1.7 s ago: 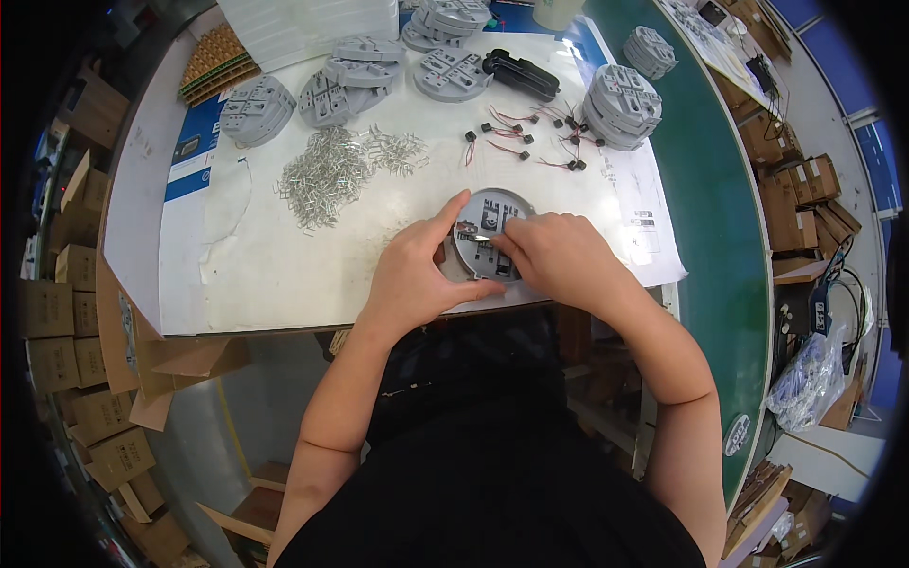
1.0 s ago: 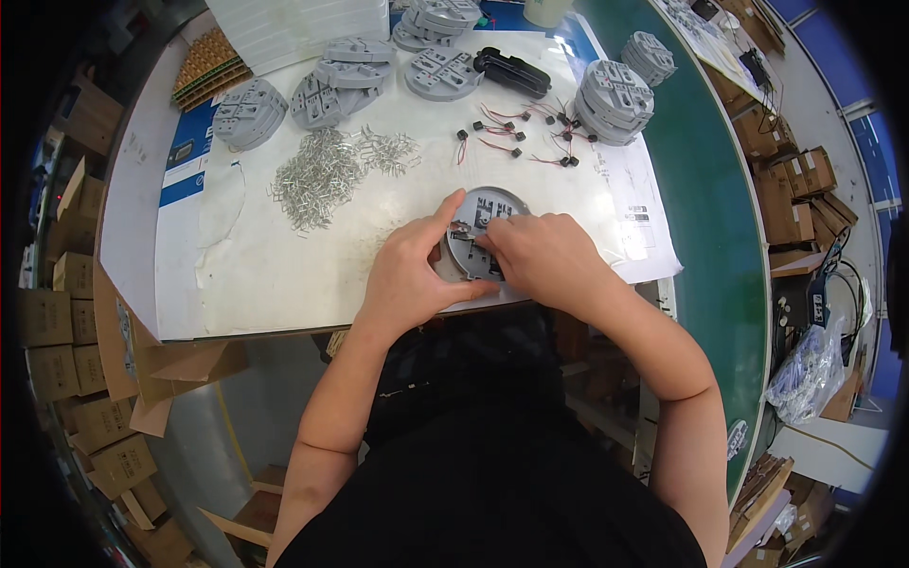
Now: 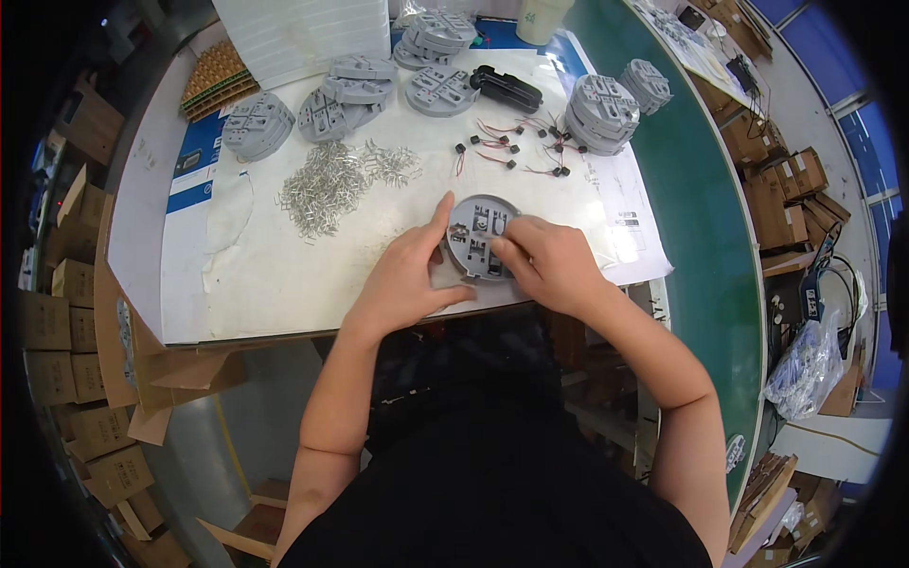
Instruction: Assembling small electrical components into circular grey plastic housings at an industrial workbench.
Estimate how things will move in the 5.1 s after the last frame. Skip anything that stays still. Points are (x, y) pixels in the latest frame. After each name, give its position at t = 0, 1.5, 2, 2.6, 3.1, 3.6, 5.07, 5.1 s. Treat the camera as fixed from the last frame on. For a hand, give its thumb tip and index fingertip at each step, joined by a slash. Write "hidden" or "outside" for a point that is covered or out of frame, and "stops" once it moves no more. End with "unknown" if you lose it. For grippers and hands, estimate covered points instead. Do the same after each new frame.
round grey plastic housing: (484, 237) (735, 320) stops
round grey plastic housing: (605, 104) (530, 138) (452, 244) (450, 241) (452, 244) (449, 244) (455, 247) (457, 248)
metal tweezers: (487, 237) hidden (420, 148) (456, 133) (434, 143) (488, 156) (485, 211) (485, 209)
small green plastic piece: hidden (371, 195) (409, 211) (410, 209) (412, 211) (409, 212) (416, 211) (418, 211)
left hand: (474, 286)/(457, 203) (429, 257)/(399, 201) (453, 293)/(432, 214) (458, 291)/(434, 210) (458, 294)/(437, 215) stops
right hand: (494, 254)/(513, 247) (581, 171)/(575, 160) (428, 179)/(425, 167) (453, 161)/(453, 155) (452, 170)/(453, 161) (470, 195)/(474, 193) (486, 224)/(475, 210) (487, 221)/(474, 208)

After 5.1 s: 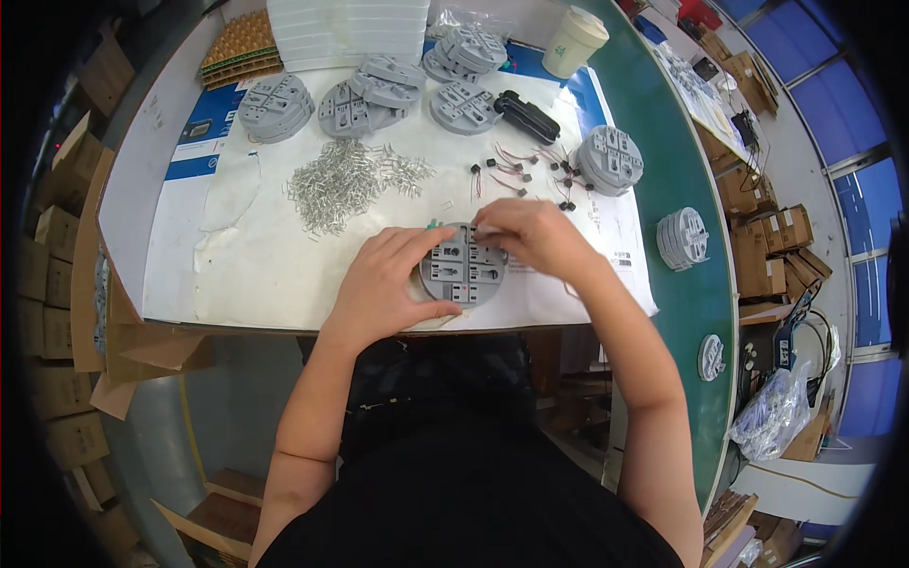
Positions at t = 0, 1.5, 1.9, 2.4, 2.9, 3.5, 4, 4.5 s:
metal tweezers: (490, 231) (492, 261) (495, 266) (521, 178) (516, 178) (549, 247) (486, 263) (496, 296)
small green plastic piece: (433, 224) (450, 222) (470, 227) stops
black buzzer with wires: (521, 192) (521, 192) (521, 192) (518, 184) (516, 186) (497, 248) (483, 271) hidden
left hand: (454, 310)/(450, 233) (453, 236)/(457, 227) (464, 241)/(462, 228) (471, 252)/(471, 216) (466, 236)/(469, 185) (483, 255)/(481, 255) (453, 277)/(441, 273) (465, 303)/(467, 224)
right hand: (490, 242)/(480, 228) (481, 291)/(480, 247) (479, 290)/(477, 247) (514, 200)/(516, 179) (517, 198)/(515, 180) (498, 255)/(496, 248) (495, 278)/(492, 263) (496, 282)/(500, 285)

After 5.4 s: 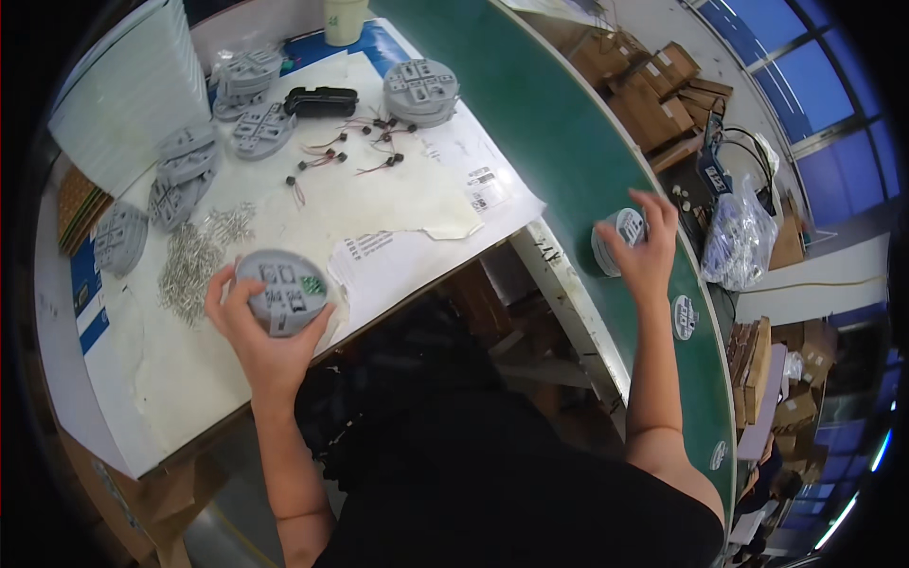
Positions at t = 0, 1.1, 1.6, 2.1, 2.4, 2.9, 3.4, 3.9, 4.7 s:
round grey plastic housing: (281, 293) (281, 297) (293, 297) (320, 269) (319, 270) stops
stack of grey housings: (619, 241) (601, 177) (397, 37) (388, 42) stops
left hand: (316, 313)/(255, 277) (322, 328)/(265, 279) (322, 350)/(246, 277) (353, 318)/(284, 250) (356, 317)/(288, 243) stops
right hand: (606, 226)/(631, 195) (591, 207)/(621, 165) (411, 67)/(399, 18) (404, 69)/(402, 87) (335, 271)/(363, 264) (332, 276)/(362, 269) (330, 286)/(357, 277) (341, 279)/(368, 273) (336, 280)/(361, 270)

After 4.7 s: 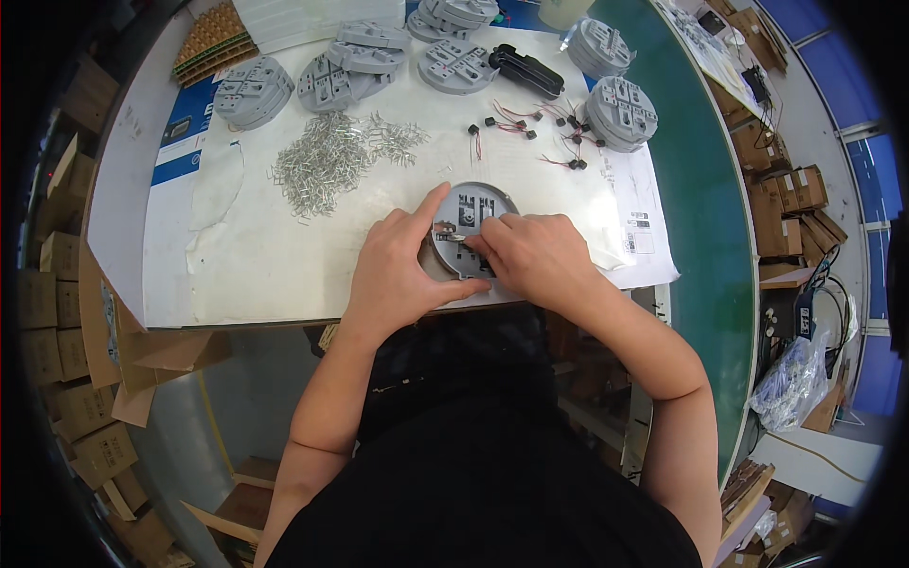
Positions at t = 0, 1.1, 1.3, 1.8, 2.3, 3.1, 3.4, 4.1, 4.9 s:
round grey plastic housing: (473, 230) (472, 233) (473, 233) (491, 228) (723, 212) (746, 305) stops
round grey plastic housing: (623, 108) (623, 108) (623, 108) (623, 108) (623, 108) (620, 107) (621, 107) (604, 96) (436, 236)
metal tweezers: (459, 237) (462, 238) (462, 237) (500, 306) (587, 202) (656, 109) (663, 106) (663, 133) (465, 140)
small green plastic piece: hidden hidden hidden hidden (409, 232) (399, 235) (401, 238) (375, 220) (417, 214)
left hand: (472, 288)/(447, 185) (477, 287)/(447, 186) (477, 287)/(447, 185) (435, 249)/(437, 218) (407, 241)/(407, 227) (396, 246)/(401, 230) (395, 245)/(399, 231) (385, 242)/(378, 213) (432, 282)/(421, 202)
right hand: (474, 244)/(502, 247) (484, 248)/(497, 243) (489, 251)/(502, 245) (488, 267)/(499, 226) (732, 199)/(737, 209) (636, 124)/(643, 140) (647, 115)/(654, 132) (633, 124)/(632, 151) (458, 174)/(460, 165)

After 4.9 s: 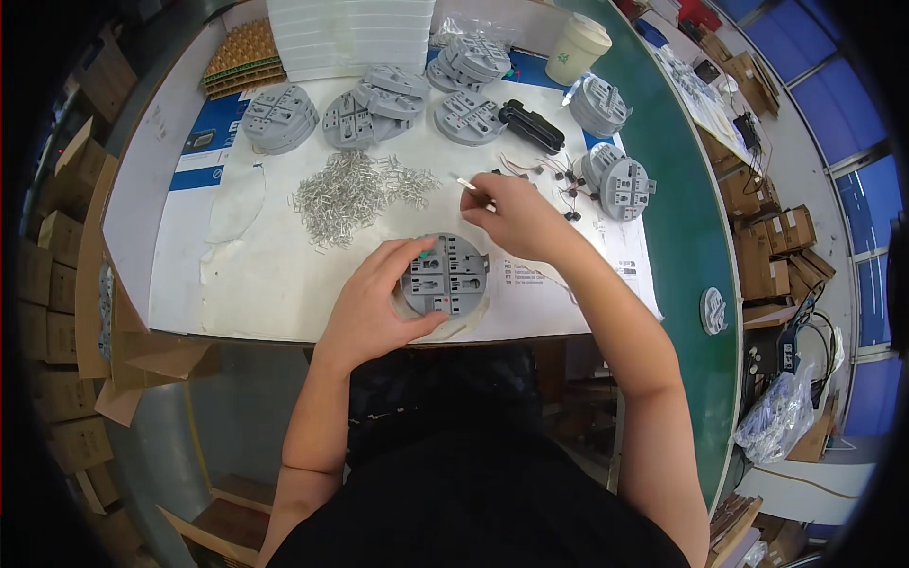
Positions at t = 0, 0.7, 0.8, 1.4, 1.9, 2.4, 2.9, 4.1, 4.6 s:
round grey plastic housing: (445, 275) (444, 278) (444, 278) (443, 280) (442, 279) (445, 280) (441, 282) (462, 294) (461, 282)
metal tweezers: (473, 189) (447, 185) (461, 190) (461, 250) (456, 249) (471, 316) (539, 227) (550, 253) (485, 267)
small green plastic piece: (426, 254) (424, 253) (424, 253) (422, 253) (425, 247) (439, 243) (443, 244) hidden (469, 246)
black buzzer with wires: (568, 216) (568, 216) (568, 216) (568, 216) (568, 216) (568, 216) hidden (501, 264) (485, 284)
right hand: (464, 220)/(467, 211) (447, 235)/(463, 216) (453, 240)/(463, 226) (473, 252)/(456, 237) (462, 255)/(456, 244) (471, 303)/(466, 276) (533, 241)/(531, 221) (499, 282)/(500, 259) (497, 294)/(490, 282)

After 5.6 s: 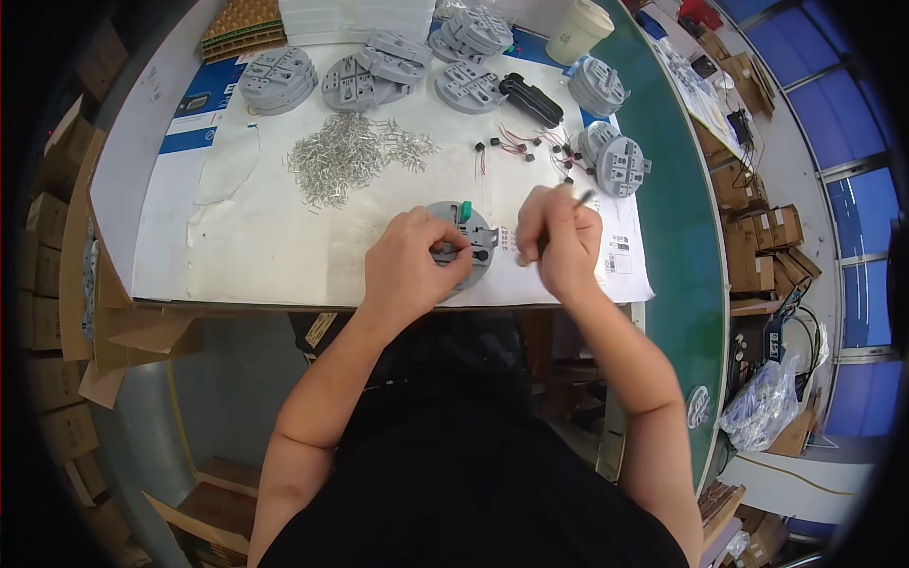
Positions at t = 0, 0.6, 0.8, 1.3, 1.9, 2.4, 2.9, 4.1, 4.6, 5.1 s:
round grey plastic housing: (456, 247) (467, 243) (451, 227) (464, 232) (466, 233) (466, 233) (464, 234) (495, 234) (700, 259) (714, 276)
metal tweezers: (571, 210) (549, 225) (526, 196) (457, 233) (453, 238) (445, 237) (450, 230) (485, 284) (607, 196) (666, 153)
small green plastic piece: (466, 210) hidden hidden hidden hidden hidden hidden hidden (384, 226) (404, 218)
left hand: (464, 257)/(457, 247) (471, 277)/(486, 191) (467, 272)/(451, 181) (450, 287)/(430, 194) (450, 290)/(434, 198) (450, 291)/(439, 200) (449, 290)/(438, 200) (426, 244)/(432, 218) (386, 230)/(392, 220) (399, 237)/(403, 218)
right hand: (513, 207)/(508, 243) (588, 168)/(551, 210) (529, 195)/(536, 217) (471, 238)/(491, 243) (466, 242)/(486, 245) (455, 245)/(476, 248) (460, 240)/(479, 242) (492, 259)/(504, 231) (716, 264)/(723, 270) (643, 159)/(649, 164)

